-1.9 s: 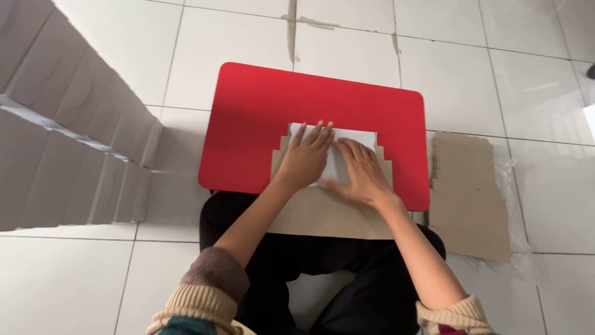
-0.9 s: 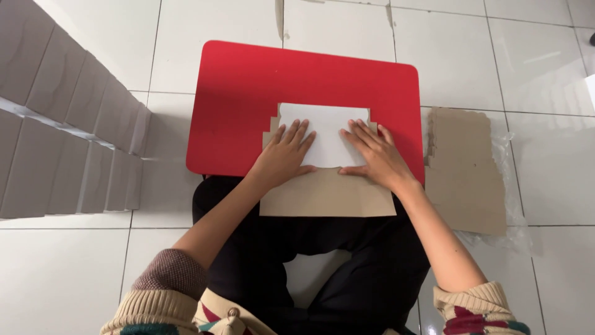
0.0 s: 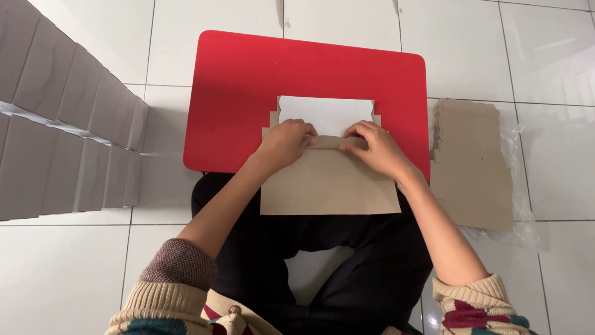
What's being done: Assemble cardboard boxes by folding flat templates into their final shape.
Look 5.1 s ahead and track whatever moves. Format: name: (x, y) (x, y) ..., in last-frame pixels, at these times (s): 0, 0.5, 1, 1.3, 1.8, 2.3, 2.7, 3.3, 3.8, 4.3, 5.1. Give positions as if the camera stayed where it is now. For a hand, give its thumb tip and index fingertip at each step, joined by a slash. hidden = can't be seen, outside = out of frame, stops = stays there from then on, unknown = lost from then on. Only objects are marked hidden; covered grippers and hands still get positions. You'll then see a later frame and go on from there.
white and brown cardboard box template: (328, 157) (327, 152) (325, 155) (325, 141) (318, 153) (322, 155) (323, 152) (326, 150) stops
left hand: (313, 141)/(312, 138) (307, 146)/(308, 146) (316, 111)/(322, 108) (304, 52)/(314, 58) (311, 67)/(315, 65) (332, 97)/(335, 69) (310, 88)/(281, 52) (291, 57)/(285, 43) (285, 49)/(294, 38) (306, 86)/(289, 48) (307, 103)/(290, 64)
right hand: (342, 150)/(343, 140) (349, 146)/(353, 147) (363, 117)/(360, 115) (366, 59)/(361, 52) (350, 75)/(346, 74) (345, 89)/(338, 67) (361, 92)/(362, 72) (367, 63)/(380, 47) (354, 64)/(356, 59) (362, 83)/(380, 59) (351, 81)/(370, 65)

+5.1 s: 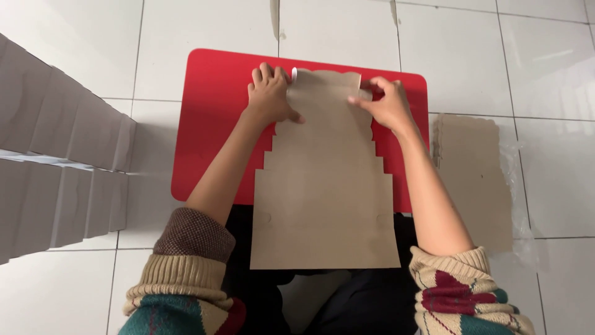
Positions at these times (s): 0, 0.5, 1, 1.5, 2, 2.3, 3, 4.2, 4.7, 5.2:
white and brown cardboard box template: (324, 173) (330, 175) (319, 176) (316, 178) (313, 179) (312, 179) (313, 185) (308, 188) (296, 168) (292, 159)
left hand: (303, 124)/(285, 82) (301, 123)/(284, 84) (286, 110)/(268, 90) (294, 132)/(285, 100) (302, 133)/(299, 103) (307, 133)/(301, 105) (294, 140)/(278, 119) (300, 174)/(290, 144) (334, 265)/(329, 225) (296, 233)/(291, 228)
right hand: (350, 104)/(369, 86) (364, 90)/(373, 77) (357, 111)/(365, 101) (350, 120)/(357, 90) (316, 124)/(334, 91) (314, 127)/(329, 98) (345, 176)/(368, 159) (319, 183)/(331, 150) (367, 205)/(354, 181) (347, 209)/(346, 199)

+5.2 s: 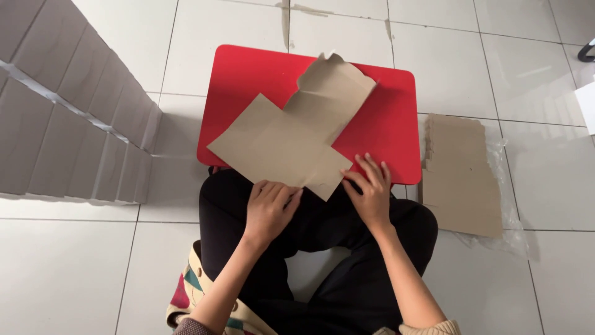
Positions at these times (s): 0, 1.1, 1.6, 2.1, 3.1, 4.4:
white and brown cardboard box template: (297, 132) (319, 116) (326, 115) (324, 112) (318, 101) (277, 118)
left hand: (300, 194)/(295, 189) (306, 164)/(316, 146) (314, 163)/(315, 159) (318, 167)/(318, 157) (353, 127)/(356, 129) (318, 144)/(316, 135)
right hand: (344, 180)/(343, 170) (314, 168)/(320, 172) (322, 160)/(324, 164) (320, 164)/(324, 168) (321, 172)/(325, 160) (333, 144)/(326, 152)

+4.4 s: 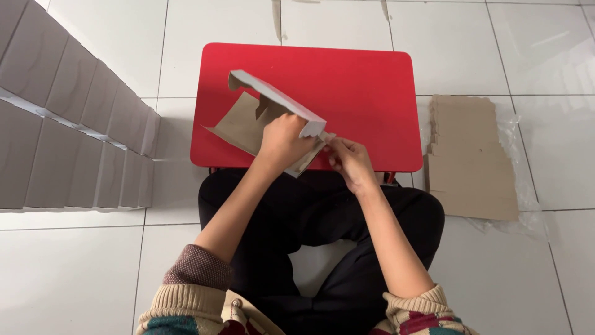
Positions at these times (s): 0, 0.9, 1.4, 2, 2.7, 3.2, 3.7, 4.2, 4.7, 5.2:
white and brown cardboard box template: (267, 115) (262, 111) (258, 118) (258, 116) (288, 101) (293, 92) (307, 125) (306, 132) (300, 134) (298, 134)
left hand: (311, 138)/(308, 130) (306, 130)/(306, 132) (304, 140)/(306, 132) (306, 147)/(300, 151) (318, 162)/(319, 128) (292, 131)/(289, 118) (325, 142)/(319, 140) (326, 149)/(324, 143) (326, 155)/(327, 148) (326, 158)/(329, 151)
right hand: (327, 138)/(321, 146) (318, 139)/(313, 141) (316, 140)/(312, 140) (316, 135)/(313, 139) (315, 142)/(332, 117) (356, 127)/(366, 113) (340, 169)/(359, 154) (339, 162)/(347, 167) (336, 159)/(337, 164) (336, 157)/(336, 165)

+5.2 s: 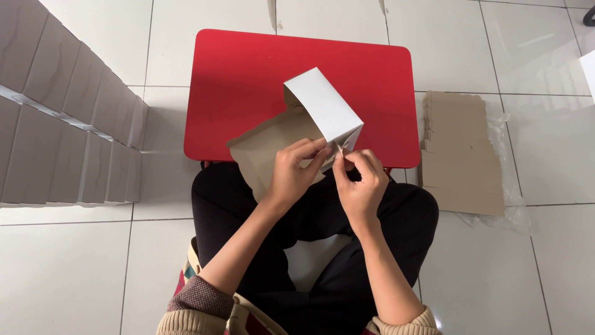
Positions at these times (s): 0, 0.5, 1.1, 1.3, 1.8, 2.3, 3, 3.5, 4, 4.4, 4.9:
white and brown cardboard box template: (300, 128) (296, 129) (294, 133) (295, 133) (293, 133) (293, 133) (289, 138) (290, 134) (290, 133) (294, 137) (295, 120)
left hand: (329, 152)/(332, 145) (331, 156)/(339, 146) (333, 165)/(326, 152) (330, 153)/(324, 147) (319, 150)/(317, 147) (320, 153)/(321, 146) (320, 159)/(315, 154) (320, 158)/(323, 145) (319, 157)/(320, 130) (313, 214)/(302, 194) (317, 169)/(313, 158)
right hand: (339, 152)/(340, 160) (336, 150)/(339, 152) (332, 156)/(339, 157) (330, 152)/(347, 143) (329, 152)/(334, 153) (327, 154)/(333, 154) (326, 158)/(329, 158) (324, 157)/(329, 154) (326, 159)/(329, 143) (327, 190)/(326, 190) (330, 160)/(330, 160)

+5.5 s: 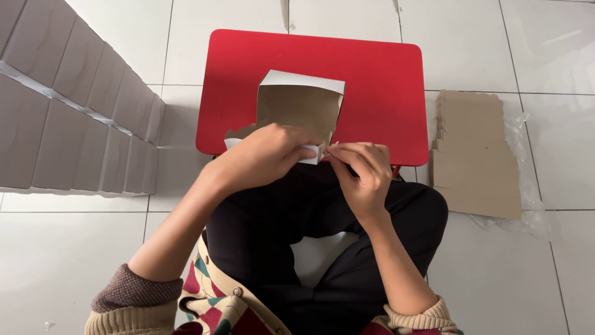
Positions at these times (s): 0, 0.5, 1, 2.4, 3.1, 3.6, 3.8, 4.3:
white and brown cardboard box template: (296, 114) (299, 110) (304, 119) (318, 146) (328, 137) (331, 129) (329, 126) (308, 112)
left hand: (320, 153)/(320, 148) (321, 154)/(326, 148) (317, 151)/(324, 124) (283, 121)/(286, 130) (330, 125)/(330, 119) (337, 135)/(334, 125) stops
right hand: (327, 147)/(328, 149) (326, 150)/(328, 151) (324, 152)/(324, 135) (366, 109)/(360, 132) (332, 138)/(353, 128) (347, 136)/(352, 140) (346, 136)/(350, 141) (341, 137)/(345, 136)

